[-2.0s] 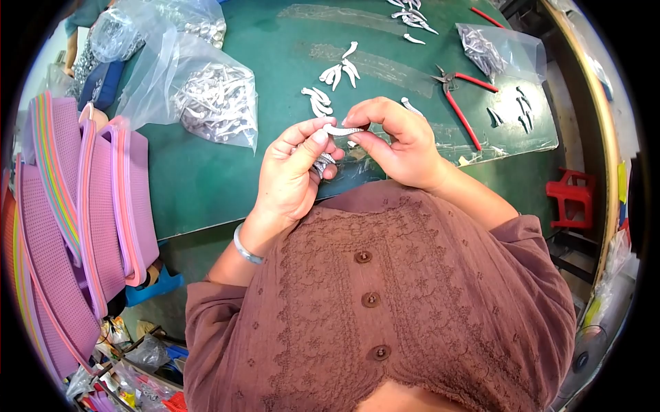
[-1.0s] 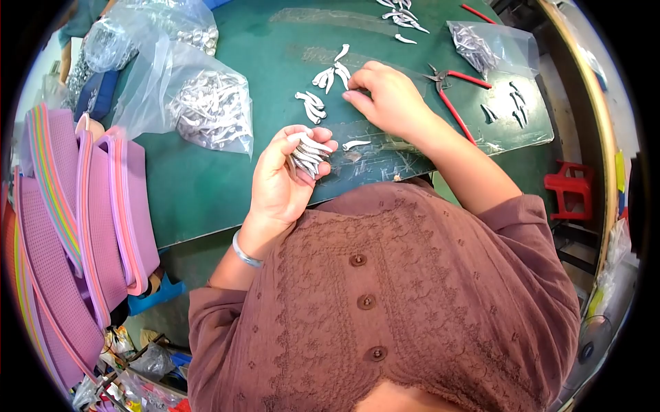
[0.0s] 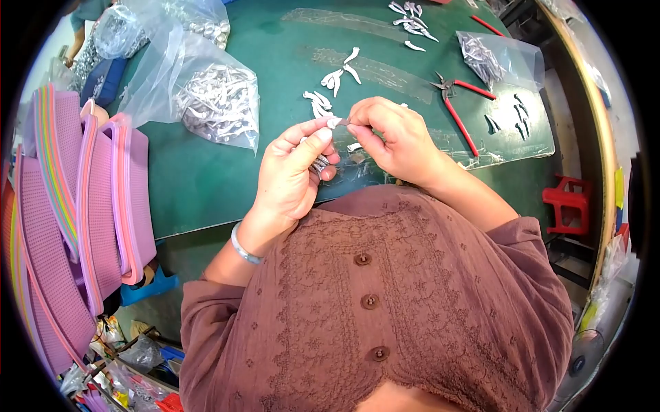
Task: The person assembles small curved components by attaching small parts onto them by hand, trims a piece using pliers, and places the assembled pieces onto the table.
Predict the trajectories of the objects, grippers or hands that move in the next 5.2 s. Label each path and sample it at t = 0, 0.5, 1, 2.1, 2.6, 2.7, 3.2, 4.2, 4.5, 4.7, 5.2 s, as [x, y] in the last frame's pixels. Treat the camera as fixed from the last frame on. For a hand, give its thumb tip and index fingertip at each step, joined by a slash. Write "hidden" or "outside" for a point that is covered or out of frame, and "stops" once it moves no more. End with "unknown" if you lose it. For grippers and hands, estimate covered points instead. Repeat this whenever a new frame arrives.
curved silver piece: [353, 72] [353, 72] [353, 72] [350, 70] [348, 106] [345, 111] [345, 118] [340, 131] [335, 131] [334, 131] [329, 130]
left hand: [323, 132]/[331, 121] [321, 134]/[332, 120] [321, 136]/[330, 120] [308, 132]/[321, 123] [324, 121]/[335, 114] [326, 122]/[337, 115] [326, 129]/[337, 120] [315, 133]/[327, 119] [311, 132]/[323, 120] stops
right hand: [355, 130]/[363, 124] [363, 135]/[369, 132] [361, 137]/[368, 130] [356, 70]/[359, 66] [359, 110]/[358, 104] [359, 114]/[359, 108] [357, 122]/[359, 115] [353, 135]/[352, 110] unknown

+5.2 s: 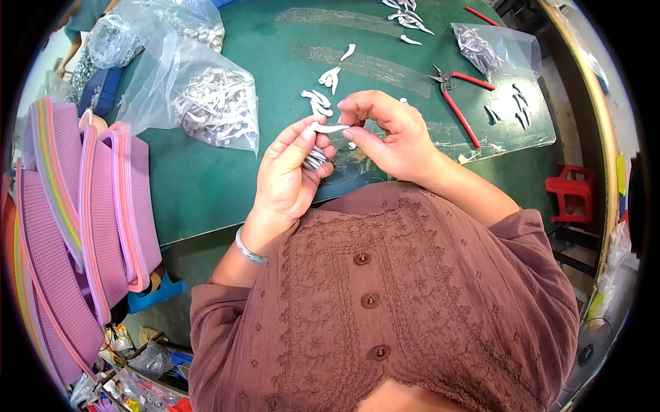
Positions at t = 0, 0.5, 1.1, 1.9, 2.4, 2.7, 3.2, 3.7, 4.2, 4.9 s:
bunch of curved silver pieces: [315, 159] [312, 157] [307, 156] [299, 157] [314, 157] [318, 160] [320, 160] [319, 160] [311, 151] [303, 161]
curved silver piece: [335, 82] [335, 82] [335, 82] [333, 84] [330, 114] [335, 127] [341, 127] [335, 128] [320, 132] hidden
left hand: [307, 130]/[320, 119] [304, 131]/[315, 117] [300, 128]/[310, 117] [293, 130]/[302, 124] [315, 123]/[323, 119] [318, 125]/[327, 123] [316, 128]/[326, 119] [311, 127]/[322, 121] [296, 125]/[308, 124] [300, 133]/[306, 123]
right hand: [350, 132]/[344, 108] [350, 130]/[343, 107] [345, 127]/[337, 105] [337, 87]/[343, 79] [341, 117]/[343, 107] [345, 127]/[339, 117] [355, 129]/[347, 102] [353, 130]/[342, 104] [357, 119]/[343, 103] [341, 81]/[338, 77]

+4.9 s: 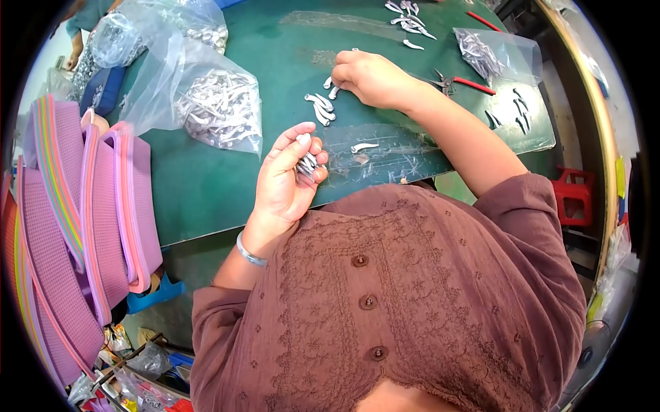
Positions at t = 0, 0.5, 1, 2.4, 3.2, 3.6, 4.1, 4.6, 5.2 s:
bunch of curved silver pieces: [306, 165] [308, 164] [332, 159] [359, 156] [321, 156] [313, 157] [326, 152] [324, 157] [319, 160]
curved silver piece: [334, 92] [339, 94] [356, 106] [386, 109] hidden hidden [403, 81] stops
curved silver piece: [355, 49] [355, 49] [355, 49] [355, 49] [352, 50] [341, 55] [341, 106] [343, 121] [336, 123]
left hand: [304, 137]/[310, 127] [307, 138]/[313, 129] [335, 132]/[343, 116] [367, 131]/[375, 115] [324, 132]/[326, 119] [316, 130]/[319, 119] [330, 124]/[333, 113] [318, 124]/[330, 112] [313, 127]/[325, 115]
right hand: [344, 85]/[341, 82] [356, 88]/[353, 85] [375, 108]/[377, 101] [394, 116]/[392, 113] [354, 56]/[364, 53] [353, 60]/[355, 57] [356, 110]/[358, 101] [357, 124]/[349, 100] [355, 127]/[346, 94]

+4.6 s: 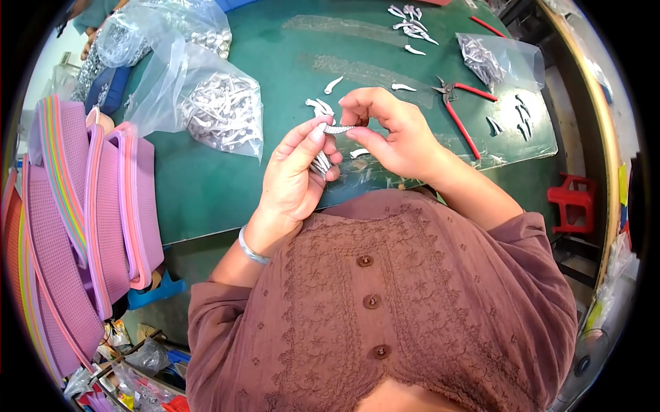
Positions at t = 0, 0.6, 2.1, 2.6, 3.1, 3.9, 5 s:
bunch of curved silver pieces: [321, 163] [316, 166] [299, 170] [309, 167] [309, 168] stops
curved silver piece: [338, 129] [332, 131] [397, 58] stops
curved silver piece: [333, 84] [333, 84] [326, 102] [324, 125] [325, 137] [321, 138] [318, 140]
left hand: [316, 131]/[328, 119] [311, 134]/[323, 122] [296, 139]/[306, 135] [304, 133]/[319, 132] [301, 135]/[316, 134] [298, 137]/[313, 135] [297, 140]/[309, 137]
right hand: [354, 131]/[346, 107] [352, 134]/[343, 101] [338, 96]/[338, 94] [339, 127]/[336, 120] [344, 139]/[339, 127] [343, 141]/[338, 129] [338, 137]/[333, 122]

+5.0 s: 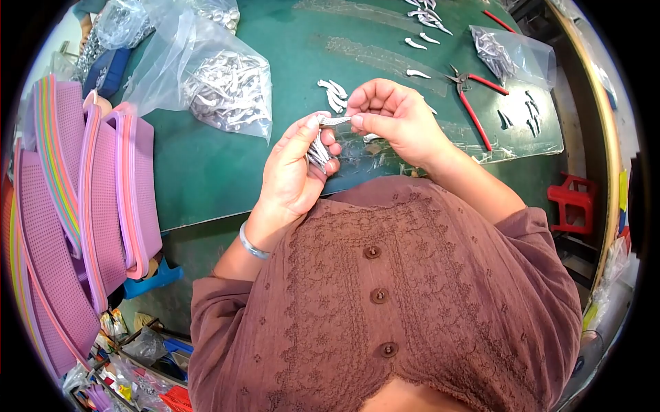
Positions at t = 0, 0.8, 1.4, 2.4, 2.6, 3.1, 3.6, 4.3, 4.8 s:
curved silver piece: [338, 89] [341, 93] [345, 120] [349, 123] [348, 124] [346, 118] stops
left hand: [312, 120]/[324, 117] [292, 121]/[308, 127] [317, 120]/[334, 124] [325, 126]/[338, 126] [325, 126]/[338, 126] [330, 125]/[339, 120] [328, 119]/[338, 116] stops
right hand: [356, 118]/[351, 103] [355, 92]/[347, 85] [358, 121]/[355, 114] [361, 126]/[356, 118] [361, 126]/[355, 120] [363, 124]/[356, 116] [369, 117]/[347, 107] [372, 115]/[350, 102] [363, 118]/[348, 105]

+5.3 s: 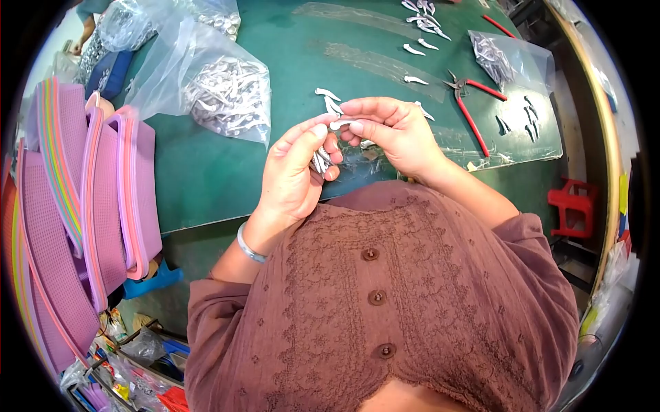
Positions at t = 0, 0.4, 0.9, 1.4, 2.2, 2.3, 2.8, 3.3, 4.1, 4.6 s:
bunch of curved silver pieces: [320, 161] [321, 161] [321, 162] [311, 155] [308, 158] [315, 155] [329, 152] [323, 154] [313, 158] [132, 72]
curved silver piece: [341, 124] [340, 122] [340, 122] [323, 135] hidden hidden hidden hidden hidden hidden
curved silver piece: [327, 93] [327, 93] [327, 93] [327, 93] [331, 96] [337, 104] [346, 119] [345, 122] [323, 134] [147, 53]
left hand: [318, 128]/[332, 119] [318, 129]/[333, 116] [318, 130]/[329, 116] [299, 127]/[311, 127] [309, 126]/[315, 119] [316, 122]/[323, 117] [331, 119]/[336, 114] [319, 125]/[326, 110] [304, 127]/[312, 119] [140, 50]/[141, 45]
right hand: [353, 125]/[341, 110] [354, 123]/[342, 108] [356, 124]/[345, 106] [339, 138]/[330, 117] [335, 98]/[337, 98] [342, 103]/[343, 105] [356, 121]/[353, 113] [361, 127]/[350, 113] [339, 141]/[329, 130] [360, 95]/[348, 89]

